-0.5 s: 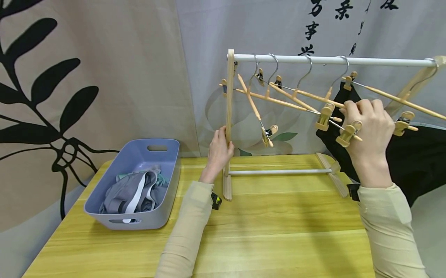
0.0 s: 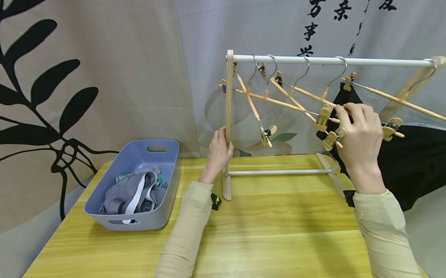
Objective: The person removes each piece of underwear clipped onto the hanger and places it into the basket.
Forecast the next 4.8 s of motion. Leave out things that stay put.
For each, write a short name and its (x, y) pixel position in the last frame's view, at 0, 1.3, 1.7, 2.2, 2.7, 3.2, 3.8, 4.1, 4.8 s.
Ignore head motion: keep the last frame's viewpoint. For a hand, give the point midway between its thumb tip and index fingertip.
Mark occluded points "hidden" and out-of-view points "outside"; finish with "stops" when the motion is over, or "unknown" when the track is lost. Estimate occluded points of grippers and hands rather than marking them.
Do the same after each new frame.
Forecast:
wooden clip hanger: (402, 102) (402, 102) (402, 102) (403, 103) (399, 102) (395, 102) (398, 97) (398, 97) (389, 108)
black underwear with gray waistband: (393, 158) (393, 158) (393, 158) (385, 159) (385, 158) (383, 162) (380, 156) (376, 161) (370, 167)
right hand: (336, 107) (334, 132) (361, 123) (414, 103) (421, 104) (412, 107) (414, 104) (415, 105) (408, 113)

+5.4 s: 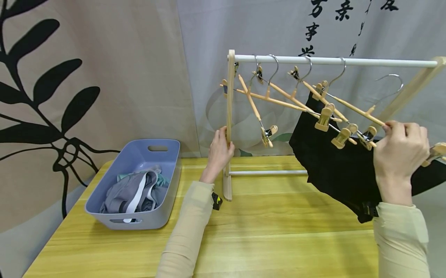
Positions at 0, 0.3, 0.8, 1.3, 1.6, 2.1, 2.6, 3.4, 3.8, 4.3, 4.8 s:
wooden clip hanger: (367, 115) (356, 119) (338, 128) (321, 134) (314, 138) (305, 143) (298, 150) (291, 157) (287, 160) (285, 162) (284, 163)
black underwear with gray waistband: (354, 170) (342, 170) (330, 171) (315, 177) (308, 179) (300, 184) (293, 188) (286, 193) (283, 196) (283, 198) (281, 200)
left hand: (226, 135) (226, 134) (226, 135) (226, 135) (225, 135) (226, 135) (225, 135) (221, 130) (229, 133) (234, 144) (233, 149)
right hand: (386, 122) (377, 129) (358, 136) (345, 151) (331, 143) (322, 147) (312, 153) (309, 159) (305, 160) (302, 162) (301, 162)

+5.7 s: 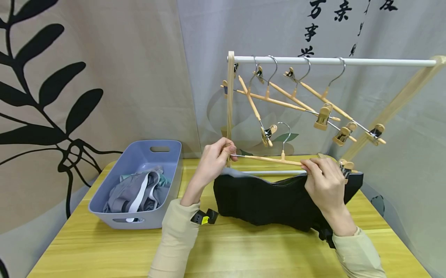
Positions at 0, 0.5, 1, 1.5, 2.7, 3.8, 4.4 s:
wooden clip hanger: (282, 161) (282, 162) (276, 163) (272, 165) (260, 165) stops
black underwear with gray waistband: (279, 202) (301, 215) (300, 215) (299, 214) (298, 211) (293, 220) (293, 220)
left hand: (231, 149) (231, 149) (245, 151) (254, 164) (242, 163) stops
right hand: (300, 161) (299, 161) (292, 163) (288, 165) (309, 162) (311, 162) (299, 158)

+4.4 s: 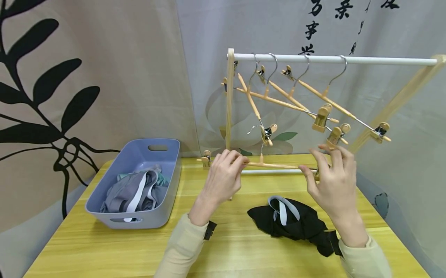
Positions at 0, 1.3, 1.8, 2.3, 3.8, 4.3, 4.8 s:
wooden clip hanger: (261, 164) (281, 156) (280, 156) (283, 156) (287, 157) stops
black underwear with gray waistband: (291, 220) (291, 220) (298, 221) (292, 222) (178, 160) (140, 169) (141, 190)
left hand: (243, 163) (288, 202) (299, 226) (281, 222) (169, 155) (124, 160) (132, 164)
right hand: (300, 157) (303, 161) (302, 161) (305, 162) (309, 163) stops

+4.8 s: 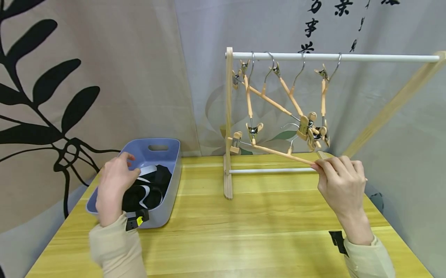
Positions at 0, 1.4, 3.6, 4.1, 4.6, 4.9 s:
wooden clip hanger: (289, 156) (298, 153) hidden hidden hidden (385, 94)
left hand: (132, 164) (221, 137) (226, 134) stops
right hand: (311, 162) (322, 159) unknown

